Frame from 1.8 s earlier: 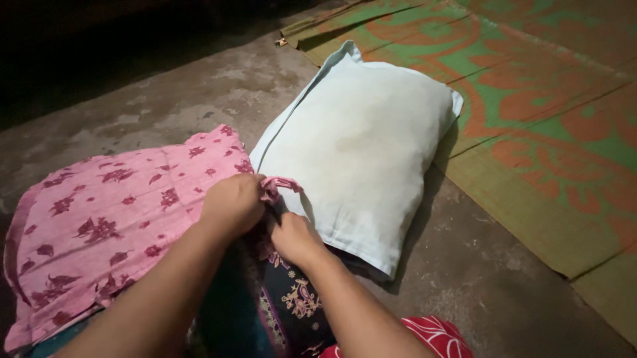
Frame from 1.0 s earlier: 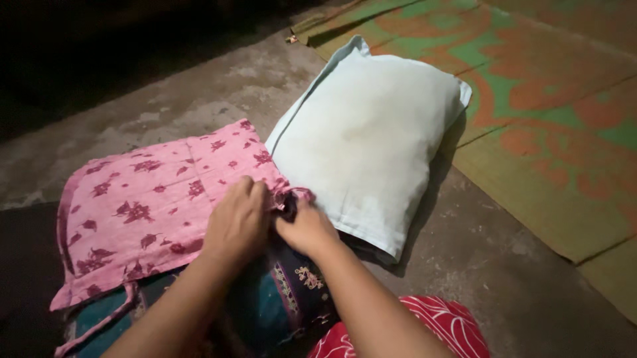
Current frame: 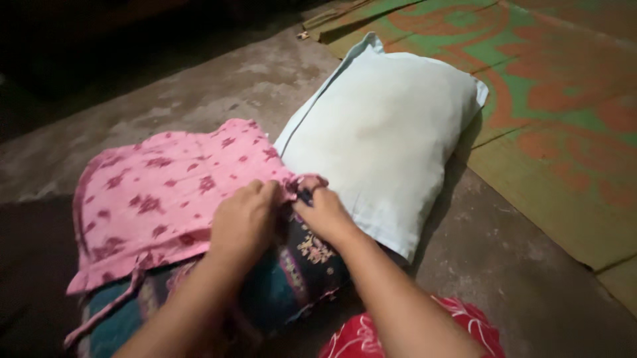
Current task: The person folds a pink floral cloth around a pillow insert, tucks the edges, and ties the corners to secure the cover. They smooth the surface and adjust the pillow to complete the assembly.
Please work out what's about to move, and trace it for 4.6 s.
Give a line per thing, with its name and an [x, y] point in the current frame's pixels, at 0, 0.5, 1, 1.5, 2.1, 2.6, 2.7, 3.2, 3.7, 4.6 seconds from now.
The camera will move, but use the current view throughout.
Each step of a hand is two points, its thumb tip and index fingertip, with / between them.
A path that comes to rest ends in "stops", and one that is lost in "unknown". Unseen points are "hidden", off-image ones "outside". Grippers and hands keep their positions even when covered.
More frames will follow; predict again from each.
pink floral pillowcase: [169, 194] [167, 188] [172, 170] [134, 162] [90, 189] [66, 193] [70, 194] [78, 202] [115, 195] [130, 182]
dark teal patterned pillow insert: [249, 283] [203, 289] [204, 261] [161, 243] [151, 267] [146, 254] [153, 250] [167, 252] [210, 255] [196, 263]
left hand: [264, 206]/[266, 196] [96, 287]/[79, 268] [94, 263]/[104, 253] [52, 220]/[63, 218] [20, 284]/[12, 257] outside outside [78, 284]/[66, 265] [212, 183]/[211, 179] [229, 162]/[227, 166]
right hand: [293, 202]/[302, 190] [207, 282]/[219, 236] [156, 352]/[105, 268] [118, 276]/[41, 223] [118, 327]/[77, 248] [62, 274]/[59, 256] [62, 274]/[67, 258] [143, 296]/[134, 236] [247, 218]/[267, 187] [213, 229]/[247, 181]

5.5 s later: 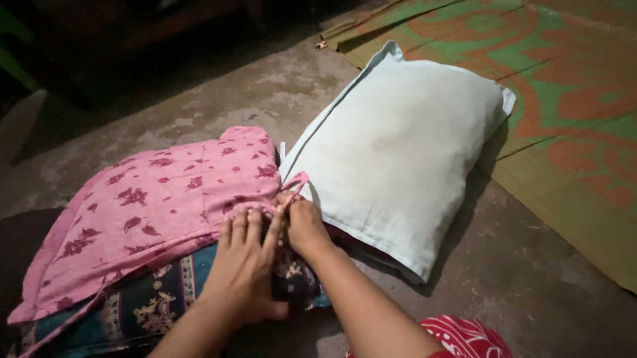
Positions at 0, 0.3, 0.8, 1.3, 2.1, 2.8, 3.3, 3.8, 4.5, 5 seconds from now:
pink floral pillowcase: [154, 204] [153, 211] [165, 201] [170, 201] [128, 183] outside outside [8, 106] [24, 200] [52, 231]
dark teal patterned pillow insert: [179, 288] [169, 292] [168, 291] [156, 281] [160, 244] outside outside outside [78, 314] [134, 350]
left hand: [284, 310]/[275, 205] [270, 310]/[266, 224] [269, 324]/[291, 244] [246, 309]/[267, 226] [244, 272]/[216, 168] outside outside outside [11, 291]/[68, 293] [65, 297]/[91, 287]
right hand: [280, 211]/[276, 202] [259, 215]/[265, 209] [287, 208]/[288, 202] [281, 207]/[279, 202] [255, 190]/[237, 194] outside outside [92, 190]/[99, 179] [54, 212]/[56, 206] [8, 289]/[24, 287]

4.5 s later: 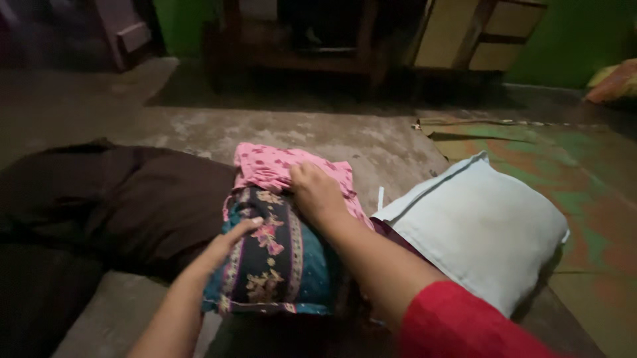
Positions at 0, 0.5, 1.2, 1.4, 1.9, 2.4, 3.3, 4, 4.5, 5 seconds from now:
pink floral pillowcase: [284, 167] [293, 193] [295, 193] [296, 190] [291, 195] [285, 187] [286, 198] [299, 207] [304, 211] [309, 211]
dark teal patterned pillow insert: [279, 254] [274, 297] [301, 286] [298, 266] [309, 261] [288, 255] [301, 257] [308, 271] [302, 280] [303, 270]
left hand: [257, 220]/[269, 236] [249, 237]/[255, 237] [220, 214]/[221, 207] [219, 212]/[215, 205] [203, 239]/[197, 222] [201, 215]/[206, 215] [289, 260]/[270, 195] [265, 264]/[265, 204] [266, 258]/[262, 213] [259, 247]/[265, 226]
right hand: [297, 182]/[296, 179] [252, 217]/[259, 220] [256, 341]/[249, 246] [256, 311]/[261, 224] [246, 289]/[252, 232] [268, 270]/[273, 217] [313, 223]/[308, 203] [343, 260]/[349, 253] [348, 262]/[347, 259] [374, 274]/[371, 263]

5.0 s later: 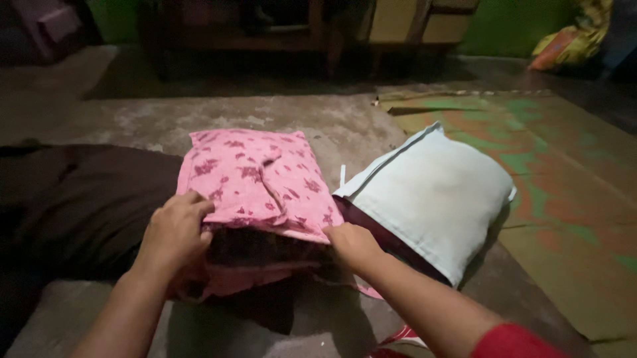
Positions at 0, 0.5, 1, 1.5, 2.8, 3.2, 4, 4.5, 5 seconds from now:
pink floral pillowcase: [259, 189] [247, 191] [241, 197] [255, 200] [243, 194] [239, 191] [222, 201] [227, 204] [215, 191]
dark teal patterned pillow insert: [259, 249] [253, 261] hidden hidden hidden hidden hidden hidden hidden
left hand: [207, 231]/[212, 209] [217, 257]/[214, 253] [193, 229]/[191, 221] [176, 242]/[179, 251] [182, 217]/[190, 234] [154, 215]/[198, 226] [173, 214]/[185, 235] [195, 220]/[206, 236] [190, 234]/[193, 237]
right hand: [332, 244]/[328, 234] [316, 262]/[325, 242] [257, 271]/[274, 222] [270, 245]/[274, 226] [222, 248]/[224, 238] [212, 235]/[208, 233] [195, 244]/[198, 255] [271, 179]/[283, 179] [198, 216]/[202, 230]

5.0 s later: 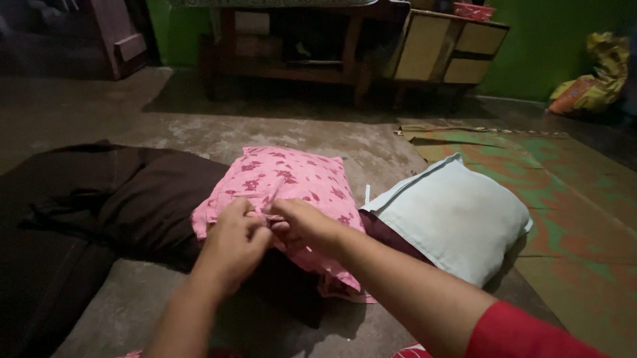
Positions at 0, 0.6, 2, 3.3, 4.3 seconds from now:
left hand: [266, 228]/[263, 232] [255, 225]/[254, 213] [244, 236]/[235, 251] [255, 223]/[255, 218] [256, 249]/[248, 240]
right hand: [267, 216]/[268, 228] [266, 221]/[270, 213] [274, 236]/[285, 234] [271, 226]/[274, 227] [263, 236]/[266, 234]

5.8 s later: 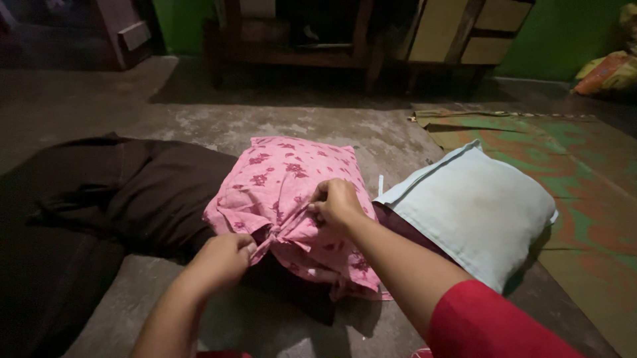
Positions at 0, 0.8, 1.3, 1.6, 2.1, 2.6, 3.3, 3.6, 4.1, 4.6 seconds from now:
pink floral pillowcase: [294, 199] [301, 198] [302, 191] [305, 197] [300, 195] [297, 196] [321, 194] [322, 193] [325, 195] [319, 195]
left hand: [251, 246]/[252, 248] [320, 270]/[318, 235] [313, 255]/[315, 239] [337, 262]/[339, 261] [353, 264]/[353, 270] [324, 252]/[330, 255] [333, 233]/[347, 240] [348, 242]/[351, 244] [373, 265]/[372, 257] [350, 242]/[348, 233]
right hand: [311, 207]/[313, 206] [352, 276]/[360, 244] [366, 246]/[370, 229] [374, 263]/[380, 262] [364, 264]/[366, 265] [347, 276]/[345, 265] [354, 266]/[353, 271] [370, 244]/[366, 248] [373, 244]/[370, 240] [370, 236]/[369, 232]

